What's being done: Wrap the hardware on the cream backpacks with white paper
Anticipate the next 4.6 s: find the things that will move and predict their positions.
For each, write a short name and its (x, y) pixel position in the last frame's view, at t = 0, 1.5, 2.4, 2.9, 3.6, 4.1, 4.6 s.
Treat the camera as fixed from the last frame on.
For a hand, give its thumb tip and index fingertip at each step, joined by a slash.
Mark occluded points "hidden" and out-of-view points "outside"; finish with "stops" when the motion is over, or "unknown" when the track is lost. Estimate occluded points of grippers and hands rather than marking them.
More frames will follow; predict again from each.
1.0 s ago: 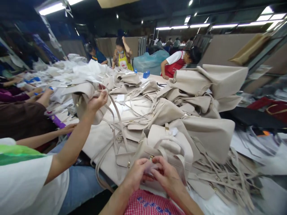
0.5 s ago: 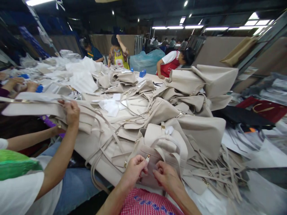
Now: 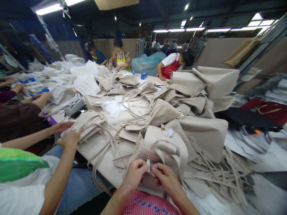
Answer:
right hand: (150, 167)/(153, 173) (151, 163)/(152, 162) (150, 164)/(154, 161) (149, 161)/(153, 160) (147, 164)/(152, 161) (148, 163)/(154, 164) (149, 163)/(155, 167)

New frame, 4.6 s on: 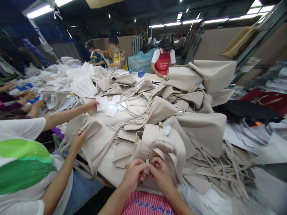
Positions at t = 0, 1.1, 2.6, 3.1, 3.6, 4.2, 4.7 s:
left hand: (148, 163)/(145, 166) (152, 166)/(149, 164) (150, 162)/(148, 168) (146, 167)/(147, 173) (144, 170)/(146, 159) (146, 168)/(145, 170) (146, 169)/(139, 170)
right hand: (146, 163)/(152, 166) (147, 156)/(148, 163) unknown

